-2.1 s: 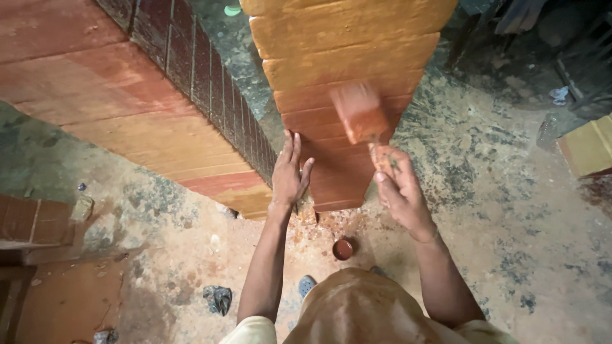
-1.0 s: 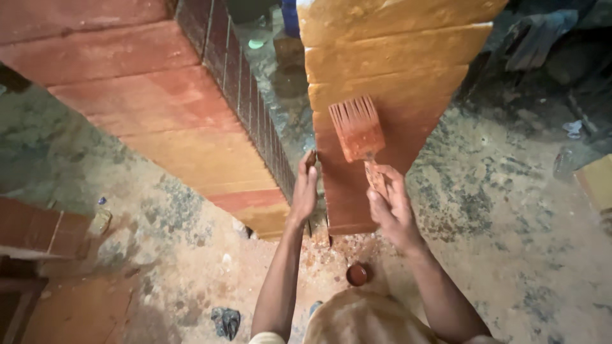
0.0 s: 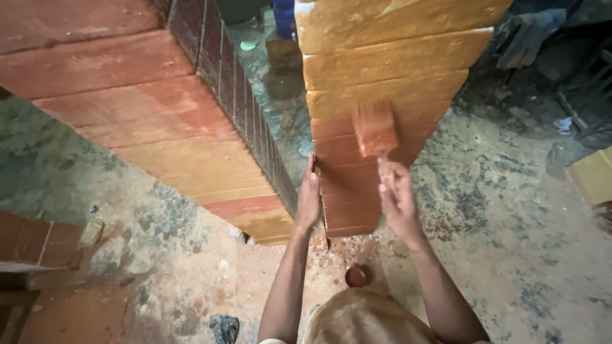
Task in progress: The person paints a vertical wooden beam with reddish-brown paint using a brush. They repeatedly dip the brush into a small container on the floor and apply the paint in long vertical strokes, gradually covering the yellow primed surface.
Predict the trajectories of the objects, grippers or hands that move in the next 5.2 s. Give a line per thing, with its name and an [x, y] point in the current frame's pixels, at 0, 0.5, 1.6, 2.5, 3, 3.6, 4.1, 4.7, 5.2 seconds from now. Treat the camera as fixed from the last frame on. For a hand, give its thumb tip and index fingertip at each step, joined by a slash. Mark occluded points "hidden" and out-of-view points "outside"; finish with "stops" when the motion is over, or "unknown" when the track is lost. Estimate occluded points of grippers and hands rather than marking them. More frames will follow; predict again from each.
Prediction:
wide paint-covered paintbrush: [378, 142] [375, 186] [435, 155] [393, 180] [370, 176] [347, 219] [365, 209] [294, 203] [348, 184]
left hand: [312, 175]/[308, 158] [327, 178]/[311, 158] [337, 183]/[318, 162] [340, 186]/[315, 160] [333, 189]/[313, 169] [360, 241]/[364, 236] [364, 232]/[369, 229] [311, 222]/[299, 213] [359, 215]/[341, 194]
right hand: [380, 190]/[384, 170] [380, 213]/[382, 198] [442, 200]/[450, 177] [401, 208]/[399, 194] [375, 208]/[377, 196] [367, 260]/[364, 237] [403, 151]/[415, 124] [401, 150]/[417, 128] [396, 159]/[411, 125]

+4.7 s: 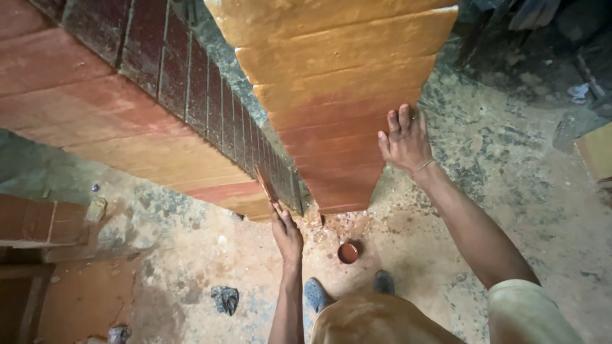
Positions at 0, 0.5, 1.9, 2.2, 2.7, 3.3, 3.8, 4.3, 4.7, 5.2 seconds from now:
wide paint-covered paintbrush: [268, 191] [317, 174] [323, 154] [337, 208] [341, 150] [342, 202] [336, 152] [346, 198] [347, 158] [333, 179]
left hand: [285, 211]/[275, 200] [328, 207]/[311, 184] [324, 187]/[320, 173] [337, 215]/[338, 215] [334, 196]/[332, 173] [344, 214]/[340, 208] [333, 199]/[328, 171] [347, 215]/[347, 210] [345, 202]/[340, 177] [336, 206]/[338, 200]
right hand: [379, 135]/[394, 112] [374, 145]/[388, 109] [369, 156]/[390, 110] [370, 156]/[388, 111] [373, 156]/[388, 113] [373, 157]/[389, 111] [373, 157]/[388, 113] [373, 159]/[389, 115] [387, 152]/[385, 116] [371, 180]/[381, 142]

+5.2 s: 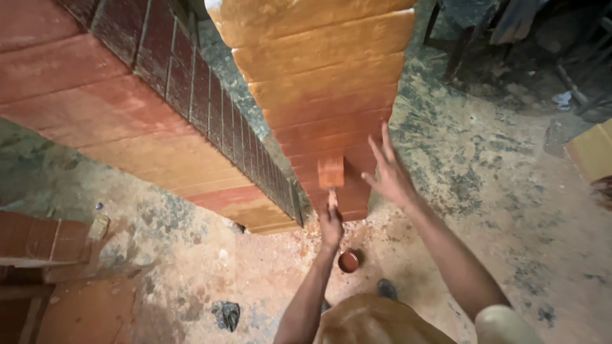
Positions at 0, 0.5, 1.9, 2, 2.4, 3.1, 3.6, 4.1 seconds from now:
wide paint-covered paintbrush: [331, 178] [366, 175] [402, 127] [388, 148] [362, 177] [339, 189] [334, 149] [337, 192]
left hand: [333, 203]/[335, 198] [354, 216]/[357, 211] [306, 136]/[299, 122] [306, 136]/[299, 123] [305, 142]/[298, 130] [304, 146]/[297, 135] stops
right hand: [366, 176]/[374, 140] [365, 194]/[349, 189] [402, 167]/[409, 154] [387, 176]/[393, 169] [363, 203]/[367, 190] [342, 213]/[346, 205] [345, 187]/[349, 166] [340, 218]/[344, 206]

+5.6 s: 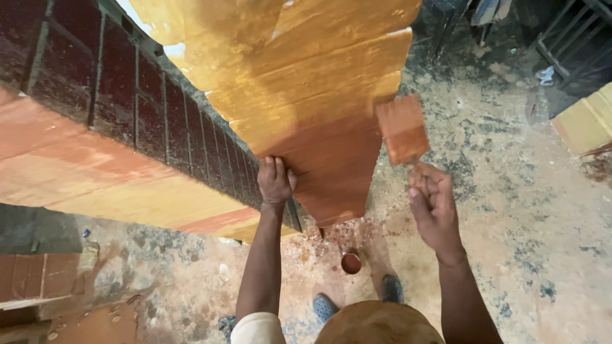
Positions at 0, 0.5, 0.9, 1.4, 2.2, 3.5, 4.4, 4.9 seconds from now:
wide paint-covered paintbrush: [406, 143] [389, 187] [379, 159] [353, 194] [318, 222] [314, 162] [391, 149] [403, 174]
left hand: [289, 170]/[278, 158] [291, 171]/[280, 159] [292, 172]/[282, 158] [290, 188]/[281, 163] [267, 198]/[262, 171] [248, 204]/[259, 175] [305, 190]/[276, 172] [310, 192]/[277, 173]
right hand: [412, 189]/[418, 168] [393, 212]/[394, 203] [384, 199]/[388, 182] [361, 218]/[359, 207] [321, 237]/[320, 231] [329, 216]/[330, 191] [398, 201]/[402, 177] [404, 208]/[402, 195]

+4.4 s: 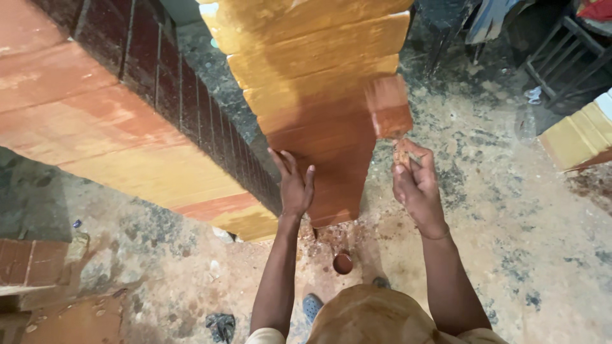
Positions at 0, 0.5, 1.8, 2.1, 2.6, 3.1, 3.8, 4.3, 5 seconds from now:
wide paint-covered paintbrush: [393, 120] [403, 153] [412, 141] [365, 148] [418, 143] [284, 171] [362, 156] [346, 166] [305, 196]
left hand: [312, 165]/[284, 149] [316, 167]/[286, 149] [312, 168]/[286, 147] [310, 169]/[282, 151] [305, 167]/[286, 149] [297, 176]/[288, 163] [279, 173]/[264, 156] [284, 167]/[268, 149] [290, 165]/[279, 148]
right hand: [398, 168]/[402, 147] [404, 184]/[402, 173] [412, 167]/[410, 158] [375, 179]/[366, 166] [412, 171]/[411, 160] [311, 196]/[302, 185] [354, 184]/[355, 172] [357, 192]/[351, 180] [314, 211]/[311, 202]

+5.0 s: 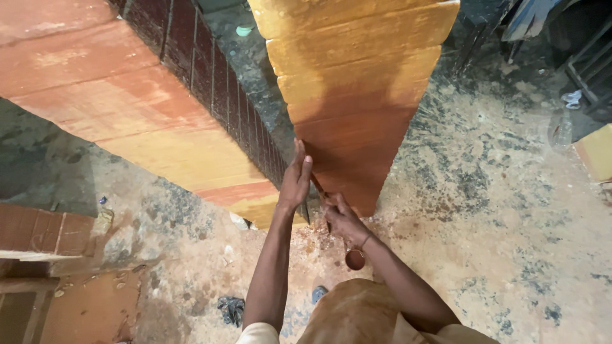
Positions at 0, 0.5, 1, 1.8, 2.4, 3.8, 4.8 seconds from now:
wide paint-covered paintbrush: [320, 189] [410, 172] [342, 186] [336, 186] [335, 177] [459, 140] [411, 125]
right hand: [328, 205]/[326, 196] [398, 191]/[403, 185] [347, 202]/[347, 199] [343, 206]/[340, 202] [340, 202]/[338, 195] [444, 177]/[456, 164] [409, 179]/[414, 158]

